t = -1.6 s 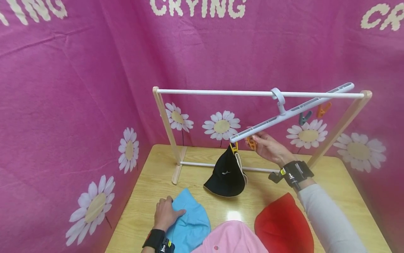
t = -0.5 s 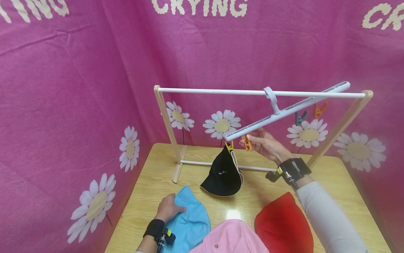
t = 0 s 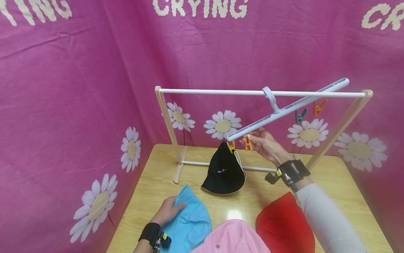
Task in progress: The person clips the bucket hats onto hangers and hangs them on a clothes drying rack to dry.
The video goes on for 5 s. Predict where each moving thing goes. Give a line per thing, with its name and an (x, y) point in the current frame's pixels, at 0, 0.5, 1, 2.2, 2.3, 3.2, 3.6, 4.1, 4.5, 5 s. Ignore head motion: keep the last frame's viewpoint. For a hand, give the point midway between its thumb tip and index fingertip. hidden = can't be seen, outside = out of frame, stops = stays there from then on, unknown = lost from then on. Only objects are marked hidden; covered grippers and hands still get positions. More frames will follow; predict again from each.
light blue hat: (190, 221) (190, 220) (191, 211) (208, 198) (211, 198) (222, 194) (229, 193) (231, 191) (234, 189) (240, 183)
pale blue hanger with clips: (280, 114) (279, 115) (276, 116) (273, 116) (272, 116) stops
left hand: (189, 198) (189, 196) (190, 187) (199, 175) (202, 175) (214, 172) (217, 170) (218, 166) (226, 168) (232, 163)
right hand: (249, 131) (248, 132) (245, 131) (244, 134) (244, 134) (243, 133) (242, 134) (238, 134) (238, 134) (241, 136)

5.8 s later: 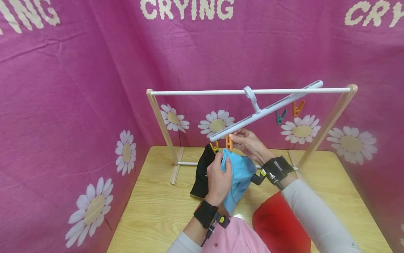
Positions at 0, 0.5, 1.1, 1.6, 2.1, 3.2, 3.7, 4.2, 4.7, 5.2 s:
light blue hat: (238, 176) (239, 174) (240, 174) (236, 172) (228, 166) (213, 163) (213, 163) (220, 165) stops
pale blue hanger with clips: (259, 114) (259, 114) (259, 114) (256, 114) (245, 111) (232, 108) stops
left hand: (230, 156) (230, 152) (229, 151) (230, 151) (222, 151) (205, 147) (205, 147) (203, 152) (208, 175) (209, 204)
right hand: (234, 134) (234, 135) (234, 135) (231, 135) (235, 130) (290, 162) unknown

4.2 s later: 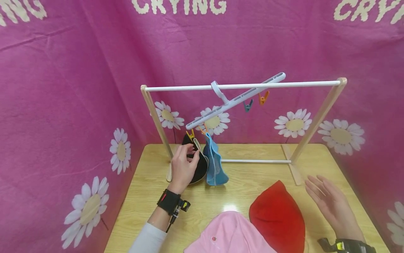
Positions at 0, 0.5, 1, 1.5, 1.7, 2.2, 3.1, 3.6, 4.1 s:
left hand: (199, 148) (204, 171) (206, 200) (204, 220) (204, 224) (206, 230) (206, 237) unknown
right hand: (319, 178) (325, 184) (290, 146) (257, 112) (249, 104) (240, 97) (242, 99) (242, 99) (242, 103)

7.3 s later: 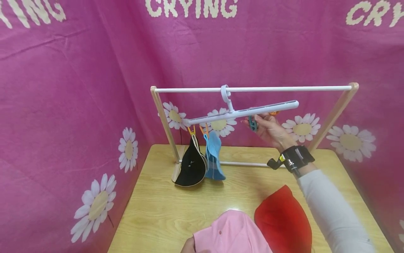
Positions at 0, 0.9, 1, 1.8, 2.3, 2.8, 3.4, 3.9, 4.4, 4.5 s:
pink hat: hidden (235, 231) (235, 231) (232, 224) (230, 219) (230, 208) (229, 197) (232, 187) (236, 180) (236, 179)
right hand: (253, 114) (249, 116) (250, 116) (248, 117) (247, 119) (247, 119) (246, 120) (245, 121) stops

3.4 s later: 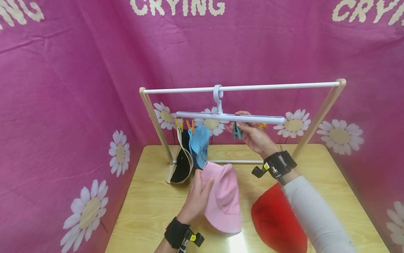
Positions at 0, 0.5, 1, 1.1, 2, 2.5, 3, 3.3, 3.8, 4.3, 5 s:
pink hat: (223, 196) (227, 187) (234, 178) (235, 177) (241, 167) (244, 166) (249, 163) (249, 161) (242, 161) (243, 157) (257, 148)
left hand: (213, 173) (219, 163) (223, 157) (223, 156) (227, 149) (228, 146) (228, 145) (229, 145) (224, 142) (224, 141) (227, 138)
right hand: (237, 118) (237, 120) (235, 121) (234, 121) (234, 122) (233, 122) (233, 121) (233, 121) (232, 125) (241, 136) (268, 154)

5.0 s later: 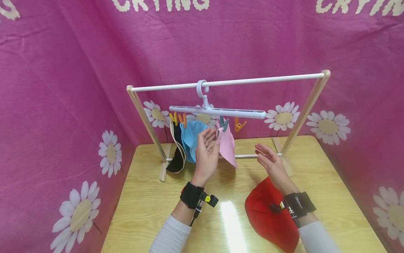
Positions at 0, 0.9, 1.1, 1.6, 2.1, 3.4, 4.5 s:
red hat: (270, 213) (270, 213) (270, 213) (270, 213) (270, 213) (265, 204) (267, 203)
left hand: (217, 134) (242, 125) (243, 124) (247, 121) (248, 121) stops
right hand: (259, 148) (290, 174) (293, 177) (287, 180) (278, 178) (268, 180) (276, 174)

